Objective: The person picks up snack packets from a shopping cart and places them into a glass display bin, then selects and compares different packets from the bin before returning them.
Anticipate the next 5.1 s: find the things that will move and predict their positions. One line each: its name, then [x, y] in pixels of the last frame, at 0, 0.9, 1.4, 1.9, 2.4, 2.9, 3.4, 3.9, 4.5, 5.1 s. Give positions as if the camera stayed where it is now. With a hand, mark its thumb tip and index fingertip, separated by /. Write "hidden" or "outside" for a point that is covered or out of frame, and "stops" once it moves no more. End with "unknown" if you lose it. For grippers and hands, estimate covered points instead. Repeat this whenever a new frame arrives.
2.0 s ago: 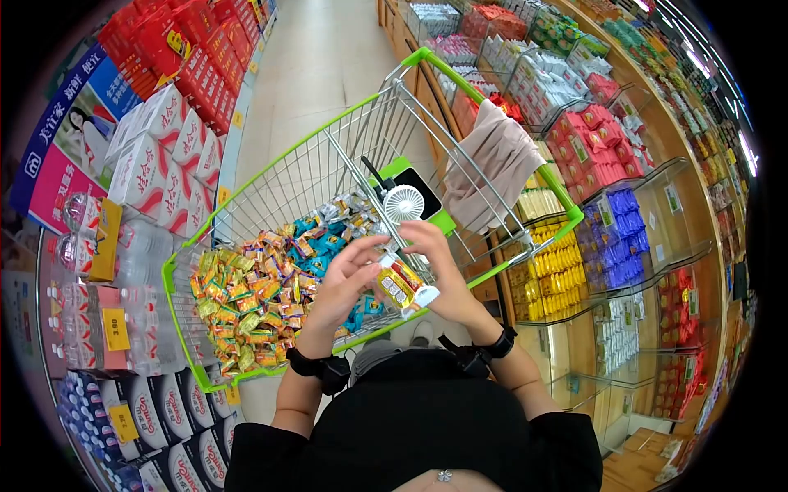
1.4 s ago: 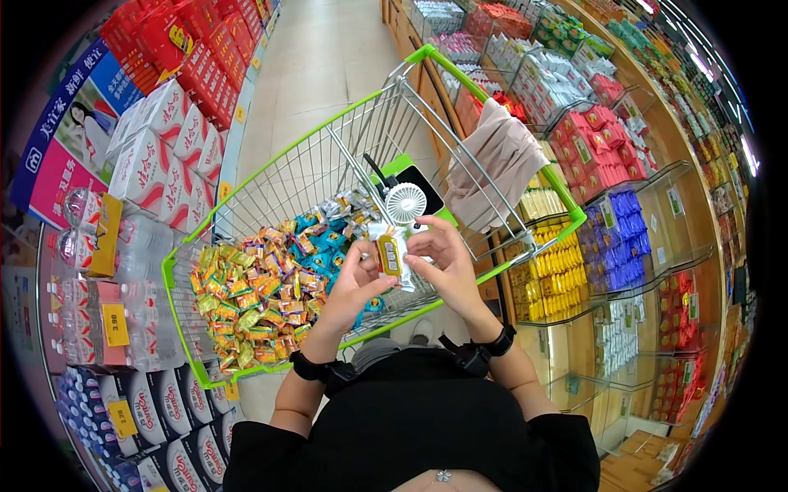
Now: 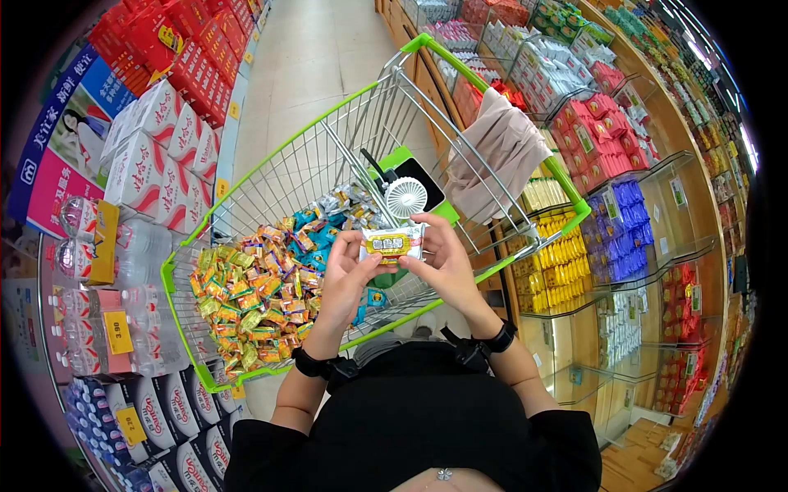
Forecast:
white and yellow snack packet: [393, 244] [418, 230] [438, 214] [472, 229] [486, 249] [483, 256] [482, 251] [450, 212] [387, 217] [498, 277]
white and yellow snack packet: hidden hidden hidden hidden hidden hidden hidden [346, 251] [276, 217] [354, 211]
left hand: [375, 253]/[366, 234] [353, 216]/[356, 229] [374, 235]/[375, 239] [385, 242]/[387, 242] [394, 236]/[396, 237] [390, 242]/[391, 244] [375, 248]/[378, 252] [340, 241]/[347, 244] [271, 219]/[271, 227] [356, 222]/[339, 216]
right hand: [406, 256]/[414, 215] [426, 241]/[436, 211] [446, 223]/[460, 200] [477, 237]/[494, 220] [489, 256]/[507, 241] [488, 263]/[504, 248] [486, 260]/[507, 241] [450, 240]/[487, 195] [387, 252]/[431, 198] [489, 307]/[536, 265]

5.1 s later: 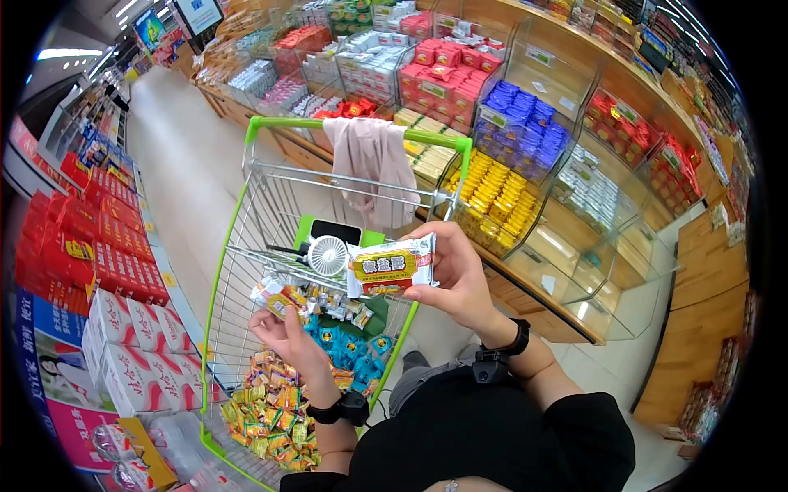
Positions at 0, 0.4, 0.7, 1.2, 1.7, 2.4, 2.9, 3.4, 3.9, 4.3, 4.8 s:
white and yellow snack packet: [390, 267] [525, 229] [582, 212] [608, 221] [632, 243] [650, 213] [641, 182] [654, 142] [667, 95] [626, 128] [600, 165]
white and yellow snack packet: [278, 299] [392, 262] [491, 242] [584, 244] [623, 255] [648, 225] [638, 188] [652, 148] [664, 99] [624, 131] [598, 168]
left hand: [286, 305]/[271, 310] [397, 273]/[358, 262] [502, 255]/[462, 231] [581, 256]/[560, 224] [618, 254]/[618, 236] [642, 226]/[648, 210] [631, 189]/[633, 165] [648, 154]/[646, 125] [660, 102]/[661, 83] [618, 130]/[622, 120] [592, 168]/[593, 160]
right hand: [404, 293]/[414, 233] [535, 252]/[542, 204] [593, 229]/[596, 193] [619, 227]/[616, 207] [639, 254]/[636, 237] [649, 234]/[653, 214] [639, 198]/[644, 184] [655, 158]/[660, 143] [667, 107]/[672, 99] [626, 139]/[631, 135] [599, 174]/[602, 170]

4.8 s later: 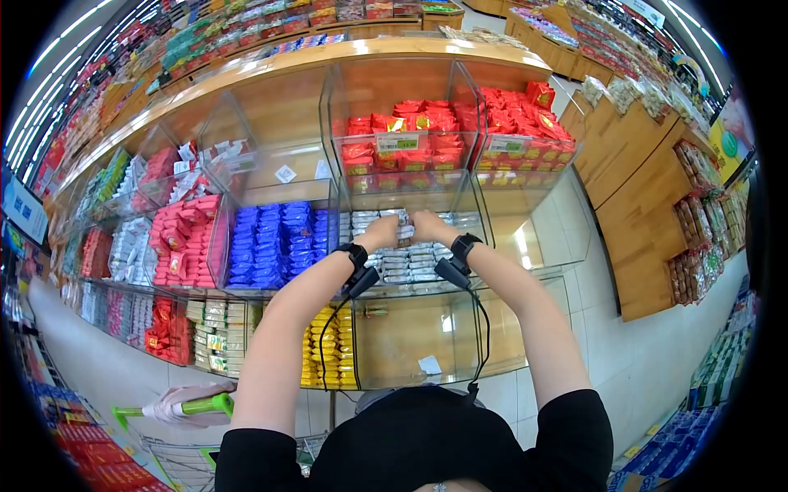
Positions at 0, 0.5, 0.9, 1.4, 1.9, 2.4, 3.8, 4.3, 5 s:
left hand: [395, 241]/[394, 225] [398, 237]/[395, 225] [400, 246]/[401, 241] [399, 241]/[399, 239] [399, 235]/[399, 230] [403, 237]/[397, 230] [409, 379]/[415, 369] [422, 440]/[426, 429] outside/[378, 480]
right hand: [410, 241]/[413, 226] [411, 239]/[411, 223] [404, 230]/[406, 216] [400, 230]/[406, 216] [398, 222]/[406, 227] [399, 224]/[404, 228] [464, 358]/[456, 354] [462, 413]/[454, 410] [400, 466]/[392, 464]

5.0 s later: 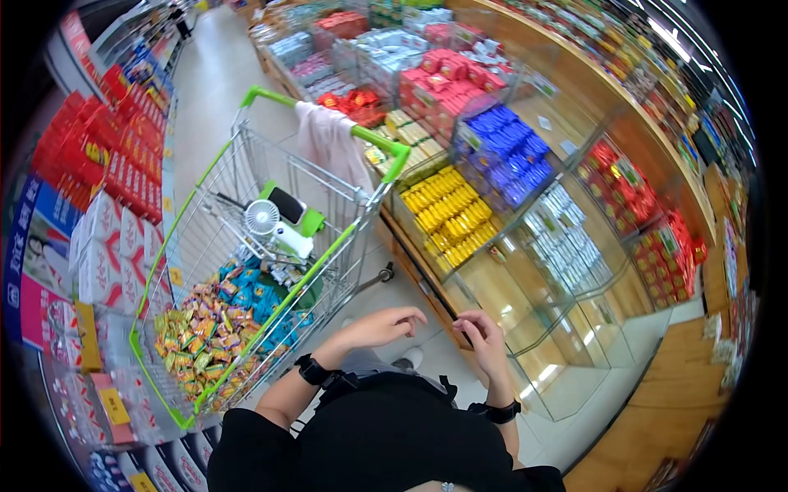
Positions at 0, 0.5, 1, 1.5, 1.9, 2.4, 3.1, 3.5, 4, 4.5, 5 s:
white and yellow snack packet: hidden hidden hidden hidden hidden hidden hidden [281, 278] [255, 285] [252, 291] [264, 295]
left hand: [409, 322]/[425, 319] [311, 297]/[327, 292] [222, 265]/[231, 261] [239, 248]/[246, 250] [274, 271]/[276, 276] [290, 279]/[289, 278] [292, 281]/[294, 278] [280, 279]/[286, 279] [255, 281]/[257, 283] [278, 276]/[283, 279] [301, 296]/[305, 291]
right hand: [465, 320]/[460, 314] [350, 274]/[345, 269] [277, 272]/[273, 268] [249, 280]/[247, 278] [249, 285]/[246, 283] [255, 284]/[254, 284] [261, 284]/[260, 283] [262, 288]/[261, 285] [254, 286]/[252, 272] [255, 290]/[255, 282] [267, 295]/[266, 287]

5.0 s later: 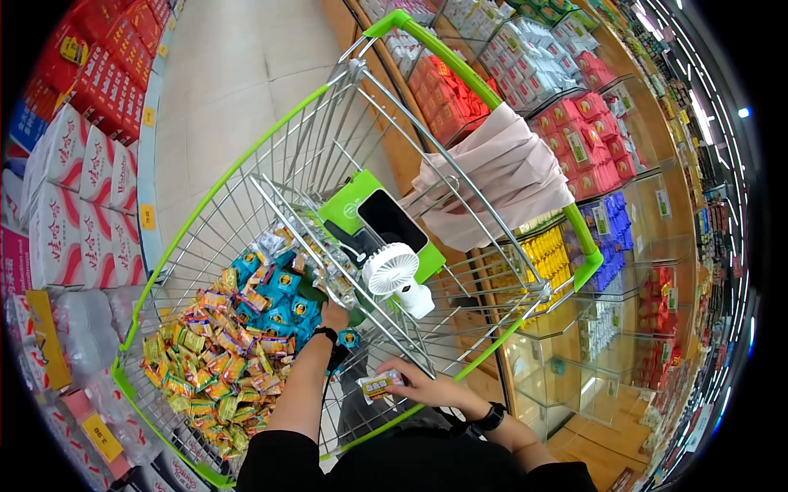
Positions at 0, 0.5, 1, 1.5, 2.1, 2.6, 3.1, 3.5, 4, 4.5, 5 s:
white and yellow snack packet: [380, 384] [381, 388] [388, 402] [415, 426] [457, 443] [488, 446] [537, 440] [596, 426] [602, 435] [612, 431] [636, 399]
white and yellow snack packet: hidden hidden hidden hidden [271, 323] outside [571, 487] [606, 440] [611, 430] [628, 408] [655, 377]
left hand: [346, 311]/[348, 302] [343, 308]/[342, 298] [355, 326]/[352, 323] [346, 337]/[344, 335] [266, 340]/[269, 326] outside outside/[593, 459] [596, 449]/[610, 440] [601, 438]/[618, 427] [617, 416]/[636, 404] [648, 381]/[666, 362]
right hand: [388, 385]/[380, 370] [390, 390]/[382, 372] [397, 405]/[389, 387] [426, 431]/[413, 413] [467, 446]/[454, 433] [494, 449]/[489, 436] [536, 446]/[542, 431] [586, 438]/[603, 418] [594, 443]/[609, 431] [604, 438]/[616, 428] [630, 406]/[641, 398]

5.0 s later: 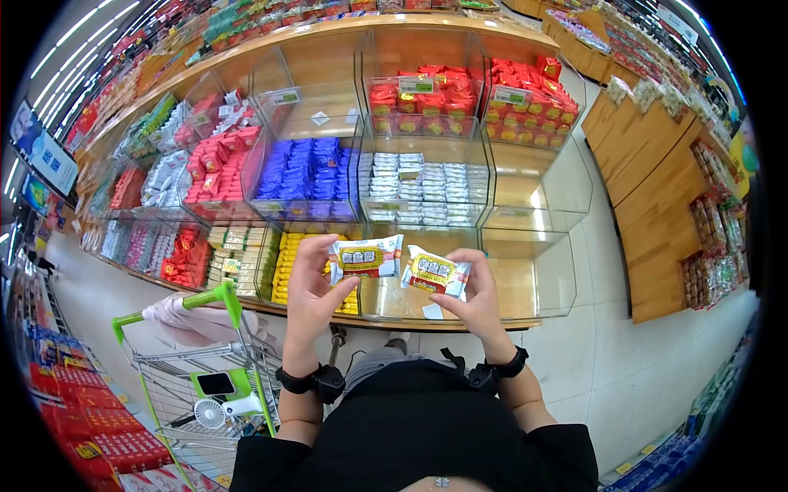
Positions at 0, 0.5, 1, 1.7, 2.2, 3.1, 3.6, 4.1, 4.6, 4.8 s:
white and yellow snack packet: [435, 273] [420, 246] [422, 233] [418, 216] [414, 222] [433, 137] [428, 29] [423, 99] [420, 154] [419, 165]
white and yellow snack packet: [366, 257] [354, 225] [354, 212] [377, 216] [404, 227] [424, 146] [425, 39] [423, 104] [419, 159] [419, 170]
left hand: [358, 278]/[336, 234] [348, 246]/[328, 202] [350, 231]/[328, 190] [368, 233]/[348, 191] [395, 241]/[387, 203] [399, 160]/[406, 123] [407, 47]/[418, 24] [410, 113]/[416, 99] [410, 166]/[412, 151] [410, 175]/[413, 163]
right hand: [431, 295]/[449, 255] [416, 269]/[435, 231] [419, 255]/[436, 217] [420, 234]/[427, 207] [417, 238]/[419, 210] [428, 161]/[441, 125] [434, 46]/[440, 24] [429, 114]/[429, 98] [425, 163]/[426, 153] [424, 175]/[425, 164]

